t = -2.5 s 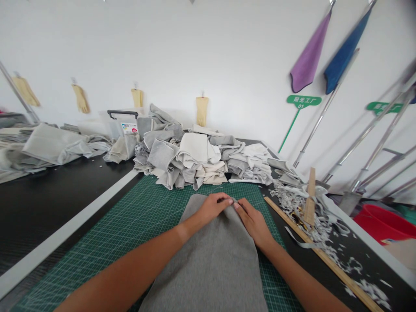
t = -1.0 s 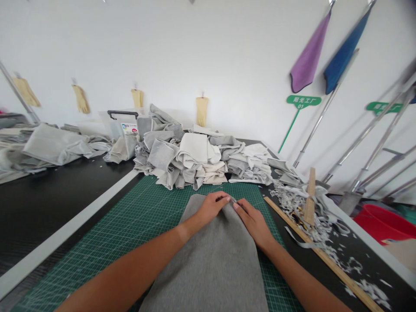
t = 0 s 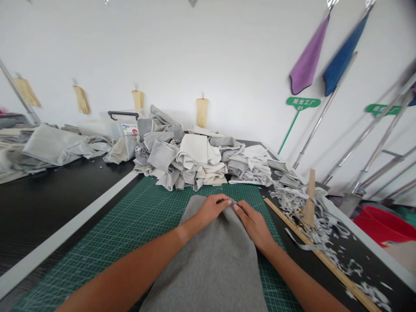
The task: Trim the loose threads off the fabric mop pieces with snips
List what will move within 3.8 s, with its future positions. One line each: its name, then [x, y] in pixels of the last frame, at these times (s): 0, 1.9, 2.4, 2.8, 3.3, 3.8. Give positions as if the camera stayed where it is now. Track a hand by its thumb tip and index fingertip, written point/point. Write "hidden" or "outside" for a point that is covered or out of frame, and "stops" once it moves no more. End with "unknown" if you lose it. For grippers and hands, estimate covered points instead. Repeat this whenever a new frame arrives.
dark gray fabric piece: [211, 261] [211, 243] [206, 182] [190, 184] [180, 178] [209, 165]
blue thread snips: [237, 205] hidden [266, 191] [267, 198] [271, 190] hidden
left hand: [231, 202]/[234, 204] [216, 171]/[219, 172] [179, 126]/[183, 126] [160, 109]/[168, 109] [137, 100]/[145, 103] [119, 102]/[127, 102]

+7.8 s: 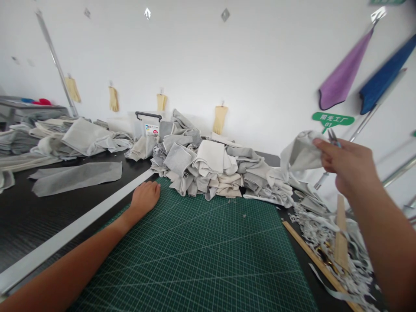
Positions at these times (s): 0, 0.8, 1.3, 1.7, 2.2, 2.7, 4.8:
off-white fabric piece: [276, 179] [229, 273] [225, 275] [227, 266] [229, 257] [256, 272] [244, 255]
blue thread snips: [293, 165] [260, 231] [264, 235] [273, 229] [283, 221] [330, 227] hidden
left hand: [160, 185]/[156, 191] [240, 237]/[240, 235] [229, 235]/[226, 236] [215, 213]/[216, 216] [210, 206]/[212, 209] [234, 221]/[236, 198] [180, 178]/[179, 175]

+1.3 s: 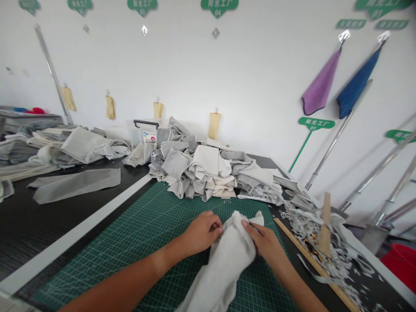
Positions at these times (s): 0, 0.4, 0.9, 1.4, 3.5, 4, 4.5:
off-white fabric piece: [220, 264] [222, 257] [224, 247] [243, 251] [233, 239] [206, 269] [208, 276]
blue thread snips: [254, 227] [261, 221] [269, 213] [295, 209] hidden [249, 224] [248, 224]
left hand: [223, 230]/[221, 231] [211, 211]/[212, 213] [206, 204]/[208, 207] [226, 214]/[228, 194] [179, 178]/[178, 176] [231, 213]/[233, 204] [237, 228]/[237, 232]

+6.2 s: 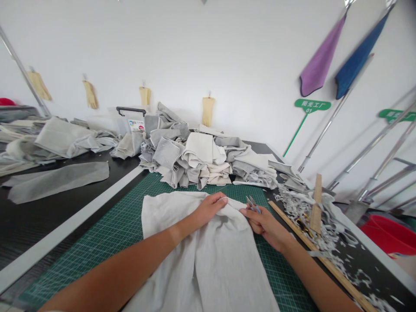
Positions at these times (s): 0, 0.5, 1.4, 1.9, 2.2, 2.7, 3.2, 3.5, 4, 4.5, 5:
off-white fabric piece: [203, 258] [203, 254] [204, 254] [205, 262] [206, 268] [207, 267] [203, 258] [204, 259] [204, 259] [204, 260] [204, 264]
blue thread snips: [254, 206] [253, 204] [251, 205] [250, 207] [250, 208] [252, 208] [247, 206] [248, 207] [249, 206] [247, 207] [234, 210]
left hand: [227, 199]/[228, 205] [226, 199]/[227, 202] [228, 199]/[227, 205] [234, 203]/[237, 206] [240, 215]/[239, 216] [235, 207]/[234, 209] [233, 207]/[230, 208] [231, 206]/[232, 207] [232, 205]/[230, 208] [234, 207]/[231, 209] [229, 204]/[230, 206]
right hand: [243, 208]/[249, 214] [243, 205]/[252, 214] [241, 206]/[241, 207] [240, 207]/[245, 213] [240, 208]/[245, 215] [240, 208]/[247, 215] [238, 208]/[242, 213] [236, 209]/[240, 212] [238, 208]/[241, 211] [236, 208]/[237, 210] [235, 209]/[235, 215]

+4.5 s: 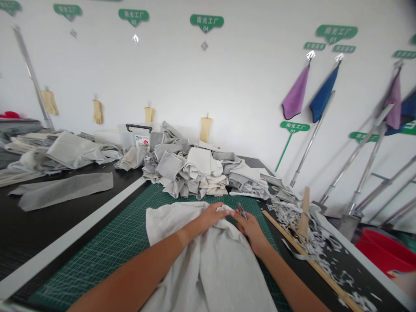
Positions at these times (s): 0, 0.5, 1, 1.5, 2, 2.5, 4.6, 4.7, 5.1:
off-white fabric piece: [205, 260] [206, 262] [206, 262] [206, 262] [206, 262] [206, 263] [214, 259] [214, 258] [208, 260]
blue thread snips: [242, 211] [231, 214] [229, 214] hidden hidden hidden hidden hidden [208, 204]
left hand: [231, 211]/[229, 213] [227, 207]/[228, 210] [228, 207]/[229, 211] [229, 210]/[230, 211] [229, 211]/[230, 214] [229, 210]/[230, 213] [179, 200]/[181, 200] [186, 198]/[187, 198] [197, 204]/[200, 205]
right hand: [233, 212]/[234, 215] [232, 212]/[232, 219] [232, 212]/[232, 222] stops

